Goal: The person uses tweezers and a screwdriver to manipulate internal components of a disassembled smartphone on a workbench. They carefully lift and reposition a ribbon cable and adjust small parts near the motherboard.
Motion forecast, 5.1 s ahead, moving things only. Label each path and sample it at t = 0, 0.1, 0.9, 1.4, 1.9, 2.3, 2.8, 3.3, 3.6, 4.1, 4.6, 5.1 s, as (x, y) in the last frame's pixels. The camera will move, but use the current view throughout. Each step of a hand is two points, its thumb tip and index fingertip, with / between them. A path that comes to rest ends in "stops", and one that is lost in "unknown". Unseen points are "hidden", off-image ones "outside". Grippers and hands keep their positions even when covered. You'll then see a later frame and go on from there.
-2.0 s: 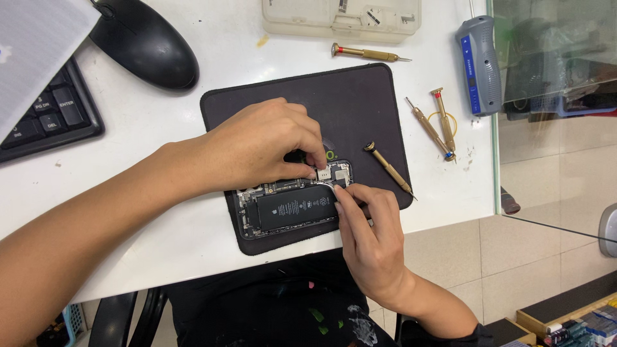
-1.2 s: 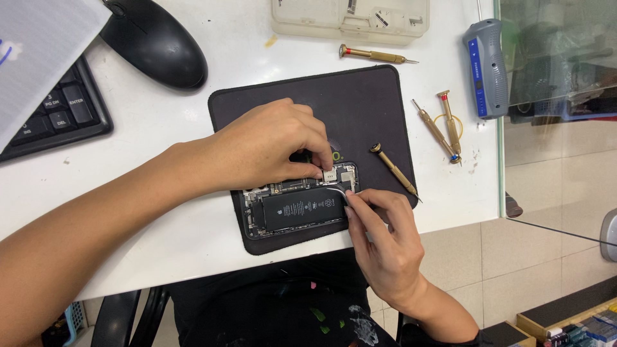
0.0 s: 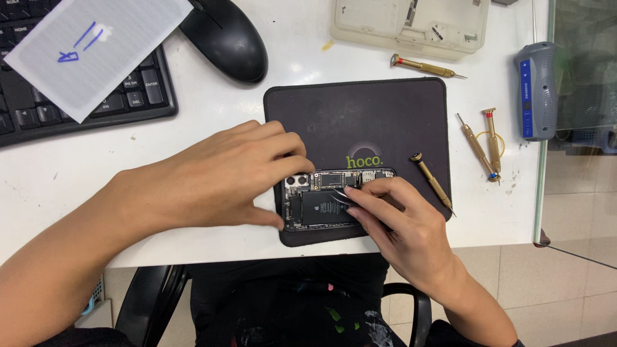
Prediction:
curved metal tweezers: (353, 202) (349, 201) (338, 192) (350, 200) (367, 197) (366, 197) (354, 202) (359, 200) (358, 200) (339, 191) stops
left hand: (276, 231)/(305, 176) (273, 250)/(307, 176) (281, 248)/(303, 173) (280, 247)/(305, 172) (307, 232)/(307, 176) (308, 215)/(313, 177) (305, 208)/(312, 178) (318, 189)/(315, 177) (316, 184)/(315, 174) (304, 169)/(298, 166) (307, 180)/(305, 175) (312, 183)/(305, 178)
right hand: (354, 212)/(348, 190) (350, 209)/(344, 190) (340, 197)/(338, 181) (359, 208)/(349, 191) (375, 202)/(363, 186) (376, 202)/(363, 187) (364, 214)/(354, 192) (365, 210)/(355, 193) (365, 209)/(357, 193) (345, 202)/(337, 182) stops

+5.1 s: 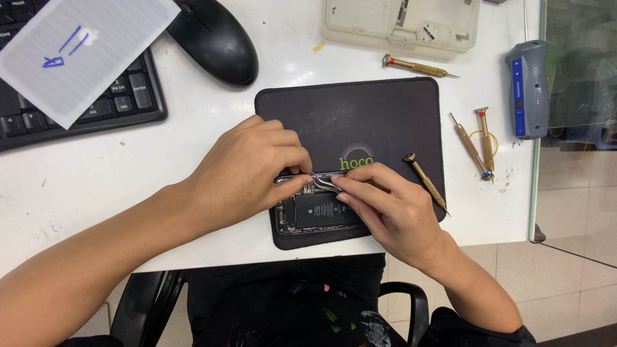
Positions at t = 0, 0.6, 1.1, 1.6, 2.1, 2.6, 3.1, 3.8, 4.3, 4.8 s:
curved metal tweezers: (337, 189) (373, 198) (383, 190) (379, 204) (380, 203) (382, 201) (382, 197) (413, 176) (387, 190) (375, 170)
smartphone logic board: (329, 182) (332, 181) (343, 180) (343, 177) (343, 179) (343, 180) (339, 182) (336, 181) stops
left hand: (307, 184)/(299, 179) (310, 190)/(307, 177) (305, 187)/(311, 181) (337, 207)/(346, 190) (341, 212)/(348, 198) (345, 203)/(347, 191) (351, 192)/(344, 189) (343, 204)/(345, 176) (326, 237)/(342, 173) (325, 241)/(348, 186)
right hand: (340, 198)/(334, 178) (382, 210)/(372, 190) (390, 196)/(377, 178) (355, 200)/(354, 175) (362, 192)/(355, 178) (365, 197)/(355, 180) (367, 197)/(356, 179) (404, 181)/(402, 155) (395, 201)/(386, 180) (387, 178)/(374, 157)

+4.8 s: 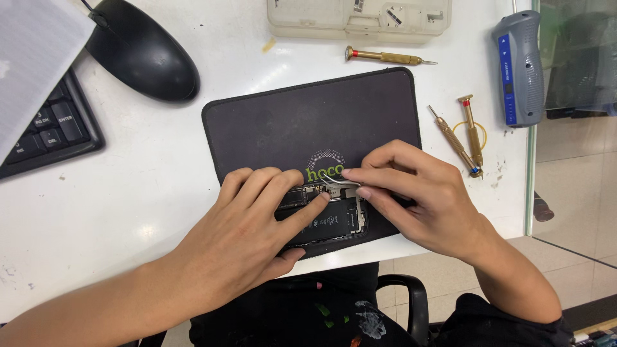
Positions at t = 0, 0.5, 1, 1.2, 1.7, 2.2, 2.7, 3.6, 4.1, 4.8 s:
curved metal tweezers: (349, 184) (352, 193) (374, 197) (351, 213) (318, 217) (315, 212) (318, 214) (315, 207) (314, 205) (320, 213)
left hand: (301, 263)/(321, 204) (304, 260)/(325, 203) (272, 232)/(284, 187) (258, 227)/(269, 187) (264, 272)/(264, 200) (266, 273)/(256, 200) stops
right hand: (364, 192)/(346, 172) (365, 204)/(345, 187) (380, 214)/(365, 186) (361, 229)/(352, 204) (323, 226)/(317, 212) (323, 218)/(311, 207) (317, 224)/(319, 213) (315, 218)/(321, 207) (306, 217)/(315, 206) (319, 222)/(325, 210)

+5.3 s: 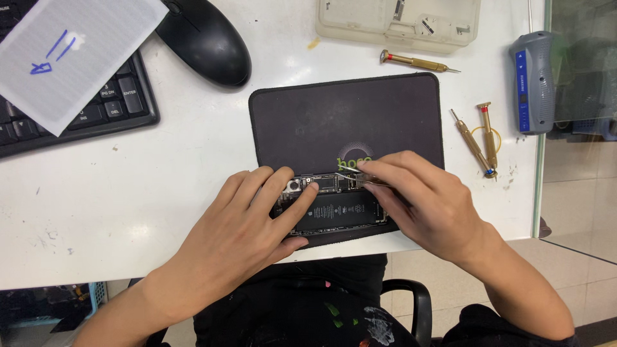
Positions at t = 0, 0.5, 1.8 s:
curved metal tweezers: (362, 177) (360, 166) (384, 172)
left hand: (302, 248)/(310, 188) (306, 250)/(309, 186) (306, 267)/(305, 199)
right hand: (368, 187)/(364, 162) (365, 172)/(359, 153) (386, 176)/(387, 163)

